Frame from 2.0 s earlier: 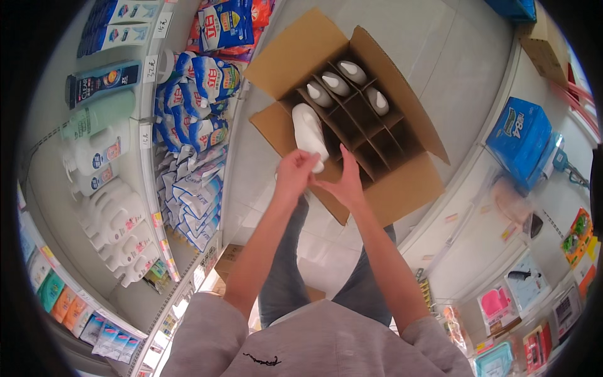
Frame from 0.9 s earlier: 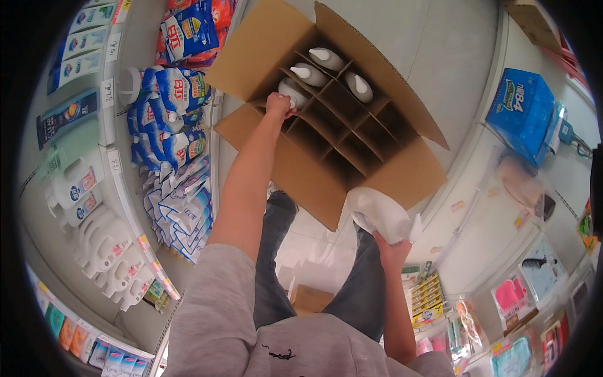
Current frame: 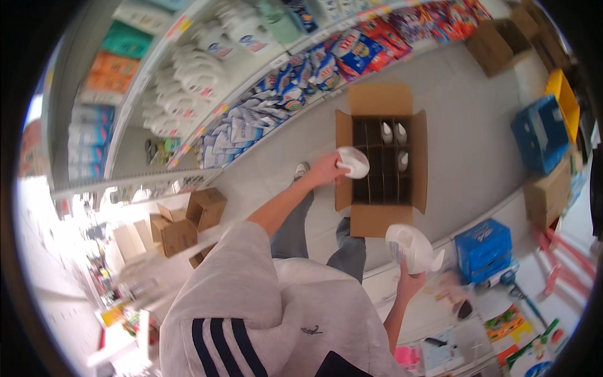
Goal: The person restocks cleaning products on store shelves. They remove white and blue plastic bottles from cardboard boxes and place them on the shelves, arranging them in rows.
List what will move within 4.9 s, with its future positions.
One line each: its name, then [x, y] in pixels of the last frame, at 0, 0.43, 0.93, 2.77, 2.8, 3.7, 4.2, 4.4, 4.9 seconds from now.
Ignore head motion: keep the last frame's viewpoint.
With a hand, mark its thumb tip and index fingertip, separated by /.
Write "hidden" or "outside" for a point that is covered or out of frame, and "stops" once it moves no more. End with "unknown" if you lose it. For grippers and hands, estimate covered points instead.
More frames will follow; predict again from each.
white pump bottle with pink flower label: [412, 248] [380, 231] [254, 179] [220, 91] [219, 92] [219, 95] [233, 150] [227, 163] [183, 221]
white pump bottle with pink flower label: [352, 162] [288, 232] [218, 227] [208, 212] [208, 213] [209, 201] [179, 204] [150, 204] [148, 205]
left hand: [347, 174]/[341, 171] [286, 232]/[279, 231] [219, 235]/[216, 237] [209, 220]/[209, 224] [210, 220]/[210, 224] [210, 209]/[211, 213] [179, 213]/[177, 215] [144, 214]/[145, 212] [117, 200]/[121, 194]
right hand: [401, 265]/[414, 260] [379, 250]/[394, 238] [255, 192]/[268, 184] [210, 106]/[226, 98] [212, 109]/[226, 100] [217, 103]/[226, 90] [227, 147]/[235, 152] [219, 155]/[226, 162] [173, 184]/[175, 169]

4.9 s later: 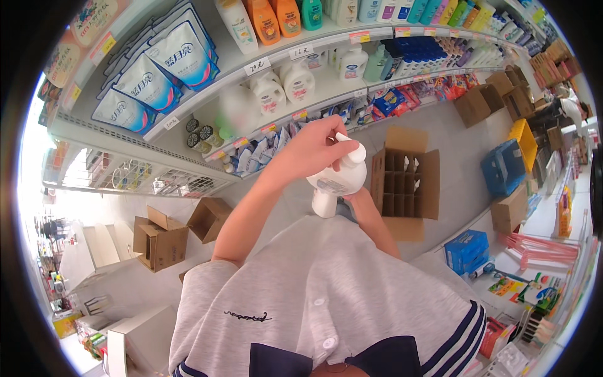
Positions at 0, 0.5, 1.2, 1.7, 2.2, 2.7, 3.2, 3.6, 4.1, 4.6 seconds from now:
white pump bottle with pink flower label: [325, 201] [327, 212] [406, 174] [441, 187] [442, 175] [436, 158] [411, 164] [385, 162] [390, 184] [399, 193]
white pump bottle with pink flower label: [339, 170] [358, 178] [358, 160] [341, 168] [349, 163] [333, 170] [300, 200] [277, 216] [270, 210] [281, 199]
left hand: [355, 147]/[343, 145] [348, 195]/[346, 152] [347, 157]/[346, 164] [338, 158]/[337, 167] [347, 160]/[346, 166] [330, 167]/[329, 174] [296, 194]/[298, 200] [277, 206]/[280, 211] [274, 202]/[274, 207] [287, 194]/[290, 199]
right hand: [338, 160]/[323, 148] [354, 170]/[341, 159] [397, 175]/[398, 178] [438, 186]/[437, 190] [438, 179]/[437, 184] [437, 164]/[439, 168] [416, 165]/[415, 165] [389, 162]/[387, 162] [389, 192]/[391, 192] [401, 197]/[405, 189]

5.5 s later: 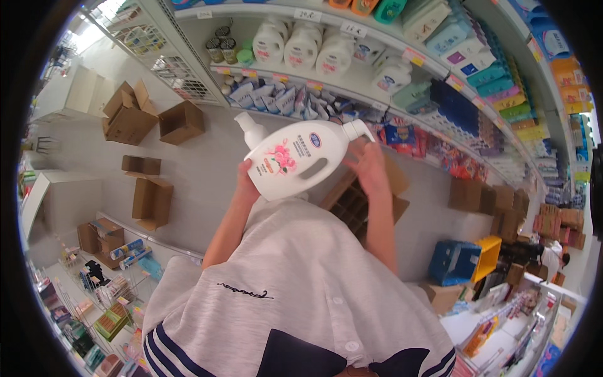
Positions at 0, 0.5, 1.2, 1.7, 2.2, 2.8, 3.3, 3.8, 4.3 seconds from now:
white pump bottle with pink flower label: [301, 157] [256, 153] [235, 50] [243, 28] [258, 20] stops
white pump bottle with pink flower label: [253, 134] [210, 137] [193, 139] [208, 149] [216, 135] [222, 113] [246, 92] [250, 87] [235, 87]
left hand: [247, 160]/[274, 148] [208, 154]/[234, 149] [201, 144]/[203, 152] [213, 156]/[215, 162] [219, 142]/[221, 145] [222, 121]/[223, 127] [224, 85]/[232, 89] [232, 104]/[241, 98] [228, 106]/[216, 91]
right hand: [361, 141]/[361, 127] [307, 113]/[292, 116] [230, 57]/[233, 36] [244, 34]/[245, 22] [256, 20]/[260, 11] [235, 55]/[236, 44] [251, 88]/[255, 82] [268, 50]/[260, 58] [247, 75]/[250, 67]

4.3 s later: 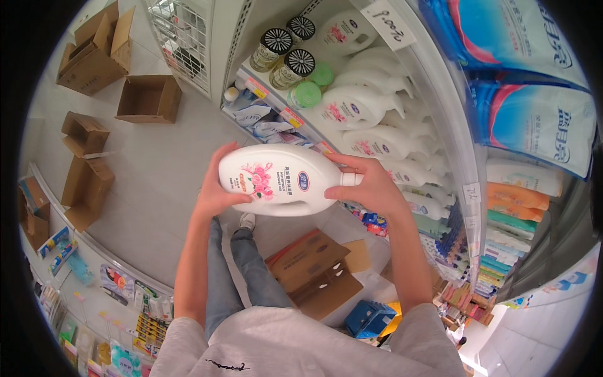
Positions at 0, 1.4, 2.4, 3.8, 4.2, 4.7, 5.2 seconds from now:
white pump bottle with pink flower label: [283, 179] [336, 40] [337, 41] hidden hidden hidden hidden
white pump bottle with pink flower label: hidden hidden hidden [318, 281] [311, 279] [315, 283] [329, 303]
left hand: [253, 199]/[233, 141] [250, 234]/[256, 223] [229, 239]/[235, 231] [274, 287]/[273, 283] [265, 284]/[263, 282] [280, 290]/[277, 290] [309, 304]/[327, 290]
right hand: [328, 196]/[326, 160] [349, 44]/[353, 25] [354, 43]/[366, 30] [315, 286]/[314, 285] [310, 277]/[310, 277] [310, 287]/[309, 288] [322, 320]/[324, 315]

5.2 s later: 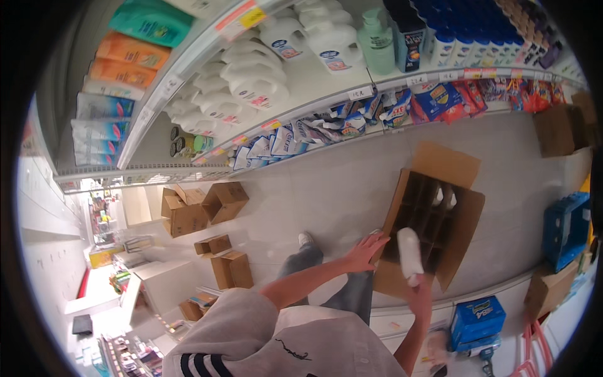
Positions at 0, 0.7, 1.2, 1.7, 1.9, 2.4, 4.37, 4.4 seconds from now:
white pump bottle with pink flower label: [410, 254] [320, 254] [269, 216] [286, 217] [278, 222] [273, 217] [204, 123] [205, 124]
left hand: [375, 267]/[387, 239] [315, 259]/[319, 241] [250, 221]/[260, 196] [209, 107]/[189, 123] [208, 105]/[191, 119] [204, 120]/[193, 113] [196, 127]/[192, 121] [196, 126]/[191, 121]
right hand: [407, 284]/[412, 275] [330, 250]/[340, 218] [282, 227]/[288, 204] [288, 222]/[298, 203] [280, 229]/[288, 211] [273, 225]/[283, 210] [207, 134]/[211, 116] [207, 134]/[212, 116]

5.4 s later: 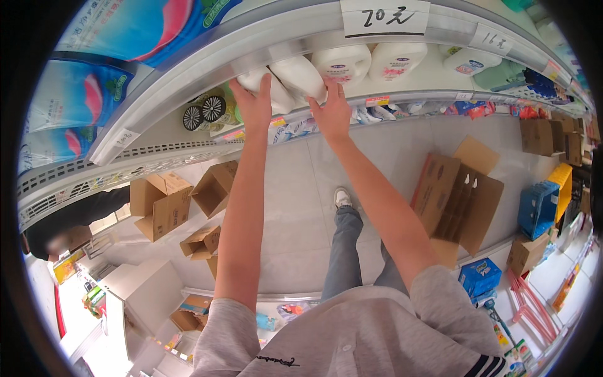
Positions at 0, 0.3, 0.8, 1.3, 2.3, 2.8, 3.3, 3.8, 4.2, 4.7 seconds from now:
white pump bottle with pink flower label: [300, 77] [297, 74] [349, 131] [348, 175] [282, 76] [284, 72] [265, 85] stops
white pump bottle with pink flower label: [268, 90] [264, 87] [261, 90] [261, 90] [261, 90] [258, 82] [260, 86] [306, 139] [283, 110] [258, 91]
left hand: [269, 76]/[237, 71] [278, 82]/[237, 70] [296, 131]/[283, 111] [343, 193]/[339, 155] [297, 116]/[278, 103] [290, 98]/[286, 92] [293, 106]/[291, 98] [347, 168]/[345, 153] [325, 140]/[289, 125] [299, 112]/[263, 101]
right hand: [305, 100]/[324, 78] [299, 94]/[319, 72] [363, 149]/[369, 122] [381, 165]/[370, 134] [286, 88]/[302, 59] [312, 88]/[311, 50] [312, 145]/[318, 111] [313, 139]/[336, 105] [280, 121]/[292, 85] [250, 101]/[260, 66]

